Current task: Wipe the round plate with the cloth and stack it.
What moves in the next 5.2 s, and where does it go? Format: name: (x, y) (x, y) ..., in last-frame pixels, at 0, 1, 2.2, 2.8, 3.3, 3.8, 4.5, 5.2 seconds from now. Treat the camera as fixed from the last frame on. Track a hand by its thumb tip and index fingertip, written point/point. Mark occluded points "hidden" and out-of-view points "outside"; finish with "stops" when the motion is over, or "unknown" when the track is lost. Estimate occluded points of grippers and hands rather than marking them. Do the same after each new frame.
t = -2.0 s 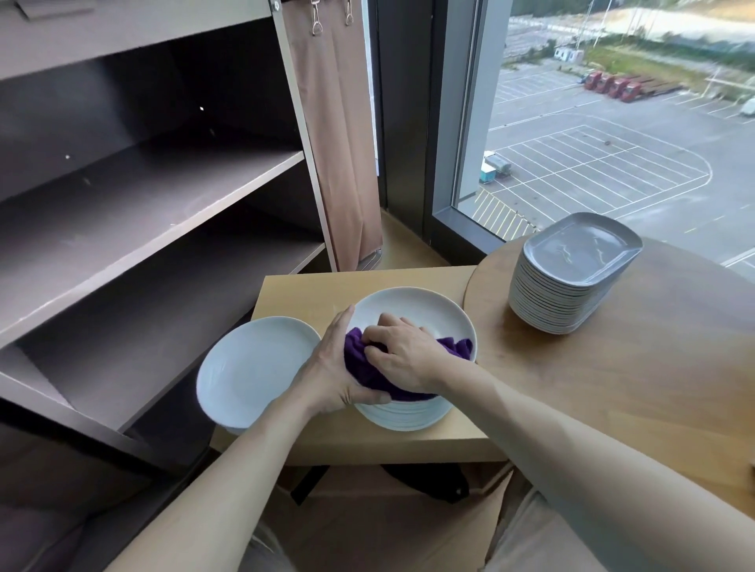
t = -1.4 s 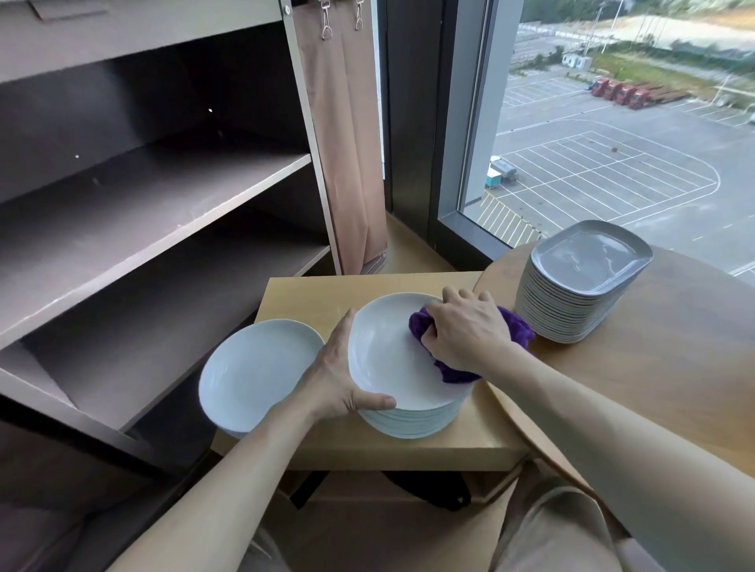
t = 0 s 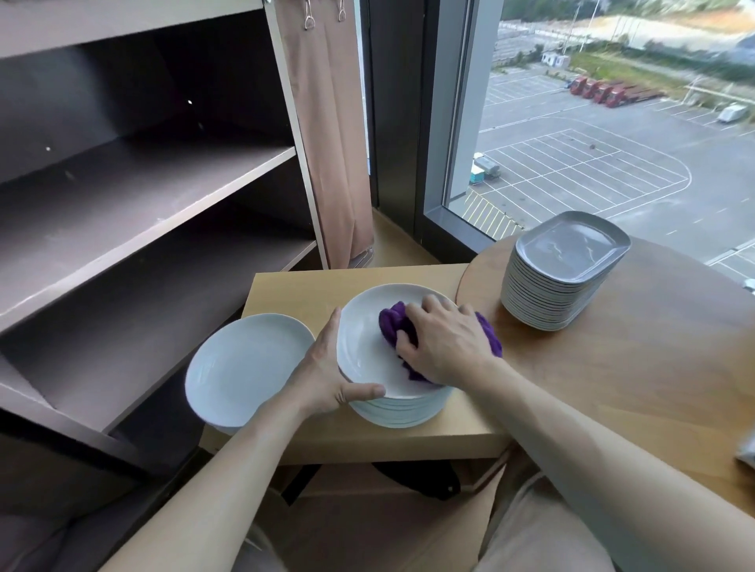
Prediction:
purple cloth: (432, 337) (394, 354) (441, 341) (431, 345) (427, 349) (429, 347) (438, 329) (388, 358)
round white plate: (400, 340) (400, 340) (396, 343) (268, 330) (244, 369) (250, 367) stops
left hand: (389, 391)/(340, 304) (387, 394)/(334, 302) (334, 370)/(347, 388) (221, 374)/(245, 371) (217, 433)/(238, 423) (293, 422)/(275, 400) (372, 395)/(337, 318) (374, 400)/(335, 319)
right hand: (398, 329)/(415, 324) (359, 363)/(365, 351) (420, 355)/(431, 326) (412, 359)/(426, 323) (413, 362)/(424, 333) (413, 355)/(424, 333) (400, 322)/(413, 315) (358, 362)/(361, 357)

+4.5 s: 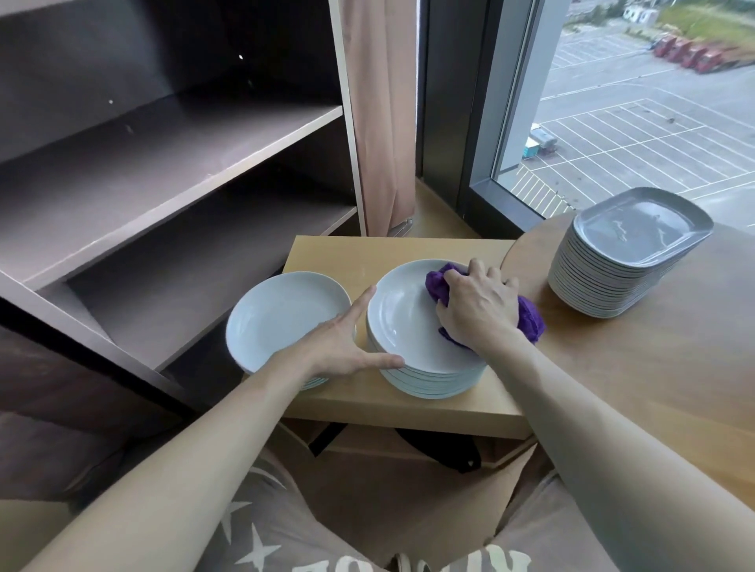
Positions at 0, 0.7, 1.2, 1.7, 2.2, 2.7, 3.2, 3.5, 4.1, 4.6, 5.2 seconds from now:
purple cloth: (478, 304) (424, 328) (496, 329) (463, 294) (424, 330) (494, 319) (451, 299) (428, 327) (456, 317) (420, 290) (423, 319)
right hand: (439, 294)/(453, 288) (393, 329)/(396, 325) (446, 316)/(461, 307) (417, 290)/(417, 265) (386, 323)/(386, 317) (450, 312)/(451, 303) (397, 289)/(400, 276) (386, 293)/(383, 311) (442, 345)/(423, 316) (401, 309)/(398, 271) (395, 345)/(389, 323)

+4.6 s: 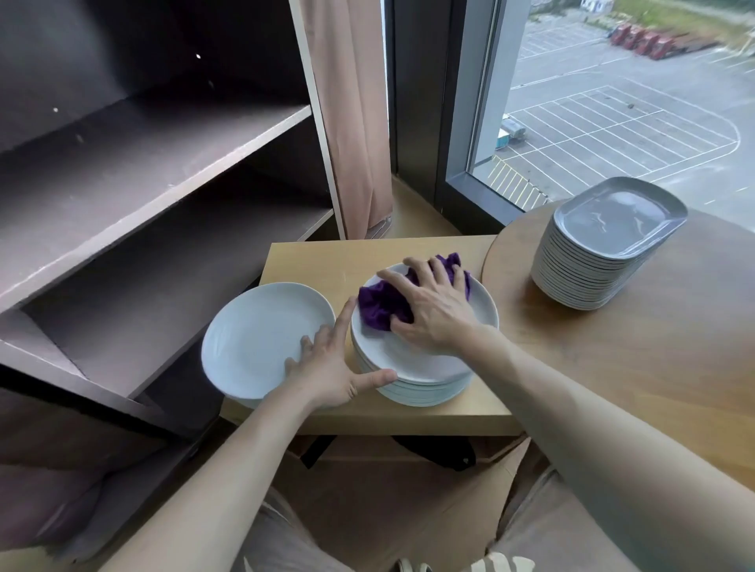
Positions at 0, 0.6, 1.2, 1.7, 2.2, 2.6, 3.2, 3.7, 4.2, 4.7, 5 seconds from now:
purple cloth: (405, 296) (410, 326) (471, 298) (448, 283) (420, 329) (447, 334) (443, 337) (455, 337) (459, 329) (457, 334) (455, 335)
round white plate: (425, 323) (425, 323) (425, 323) (425, 323) (425, 323) (425, 323) (425, 327) (421, 324) (371, 307) (260, 320) (258, 344)
left hand: (401, 374)/(352, 295) (401, 374)/(351, 295) (398, 373)/(354, 292) (397, 372)/(353, 294) (400, 372)/(352, 294) (402, 370)/(368, 309) (349, 375)/(356, 388) (339, 364)/(352, 379) (319, 321)/(324, 348) (248, 374)/(259, 377) (246, 405)/(262, 406)
right hand: (386, 317)/(381, 276) (382, 356)/(374, 332) (441, 315)/(435, 294) (407, 292)/(405, 272) (376, 351)/(385, 328) (402, 352)/(419, 327) (416, 355)/(439, 327) (440, 359)/(457, 326) (446, 348)/(464, 313) (444, 353)/(461, 321) (443, 351)/(455, 321)

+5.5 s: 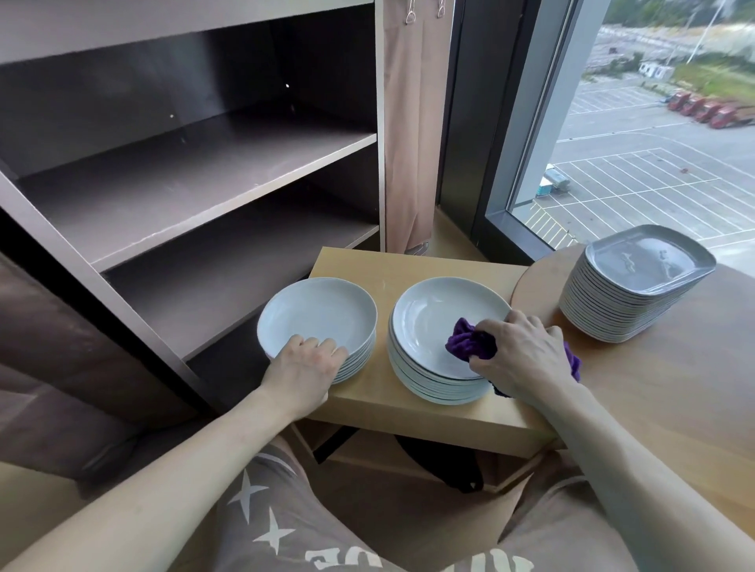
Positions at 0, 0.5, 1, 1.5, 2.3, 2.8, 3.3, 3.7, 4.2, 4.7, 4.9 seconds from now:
purple cloth: (488, 346) (479, 355) (447, 330) (468, 303) (474, 353) (452, 315) (500, 312) (472, 350) (455, 321) (494, 305) (502, 326)
left hand: (309, 375)/(324, 369) (412, 365)/(402, 304) (422, 366)/(399, 298) (426, 363)/(397, 297) stops
right hand: (469, 351)/(474, 329) (449, 354)/(441, 335) (407, 338)/(405, 312) (434, 298)/(438, 286) (435, 347)/(446, 346) (407, 309)/(420, 302) (457, 307)/(473, 305) (438, 342)/(455, 347) (402, 309)/(421, 312) (454, 291)/(466, 294) (459, 309)/(473, 313)

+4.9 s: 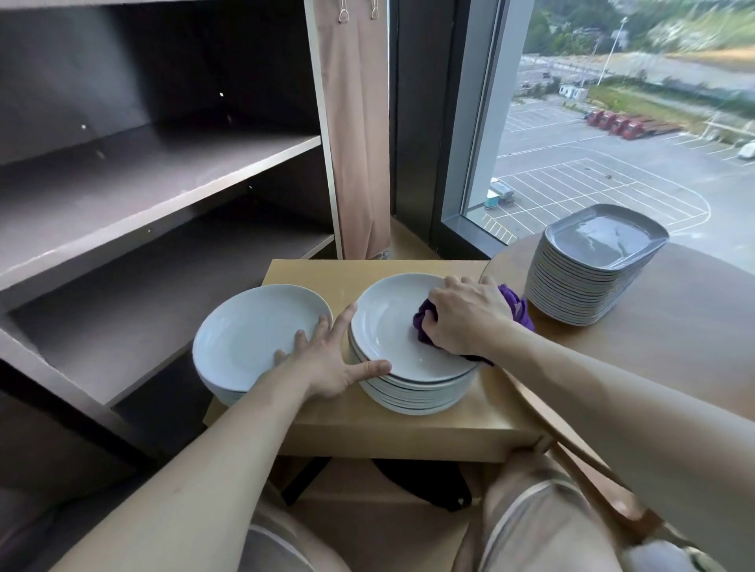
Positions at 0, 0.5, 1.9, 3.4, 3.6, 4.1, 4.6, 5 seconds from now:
purple cloth: (472, 318) (439, 347) (464, 329) (419, 331) (434, 334) (475, 340) (481, 346) (453, 354)
round white plate: (416, 328) (416, 328) (416, 328) (416, 328) (416, 328) (415, 326) (401, 313) (302, 297)
left hand: (392, 365)/(353, 301) (392, 368)/(354, 303) (394, 366)/(352, 302) (393, 366)/(350, 290) (388, 376)/(373, 336) (376, 351)/(386, 364) (359, 323)/(374, 341) (258, 341)/(274, 350)
right hand: (424, 305)/(440, 309) (380, 340)/(406, 336) (422, 309)/(436, 313) (380, 349)/(401, 322) (382, 350)/(404, 327) (446, 332)/(462, 308) (452, 337)/(469, 312) (421, 346)/(440, 318)

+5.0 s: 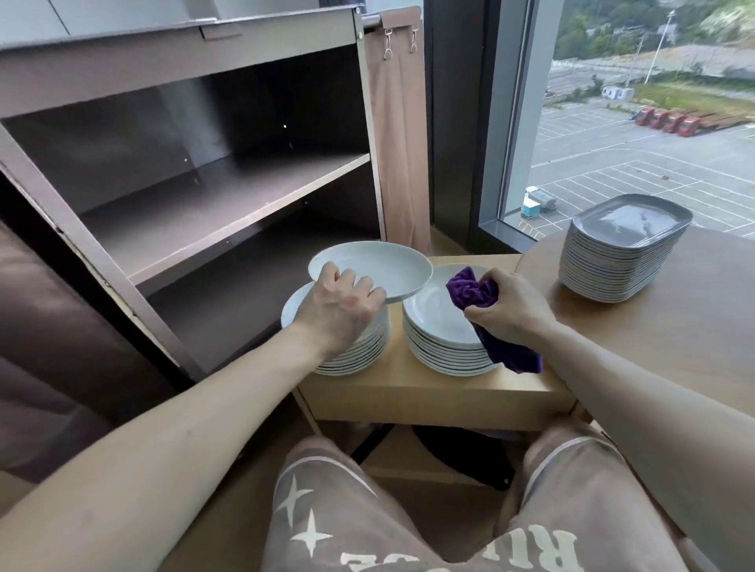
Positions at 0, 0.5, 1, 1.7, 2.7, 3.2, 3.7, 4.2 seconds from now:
purple cloth: (491, 317) (488, 317) (485, 320) (474, 325) (512, 307) (474, 328) (467, 291) (503, 300)
round white plate: (370, 270) (334, 303) stops
left hand: (341, 301)/(351, 310) (316, 347)/(325, 343) (319, 341)/(334, 336) (431, 345)/(411, 285) (431, 330)/(406, 286) stops
right hand: (464, 311)/(479, 290) (465, 316)/(473, 292) (468, 314)/(472, 299) (446, 327)/(436, 312) (481, 304)/(481, 295) (434, 321)/(443, 320) (420, 289)/(431, 279) (464, 292)/(477, 289)

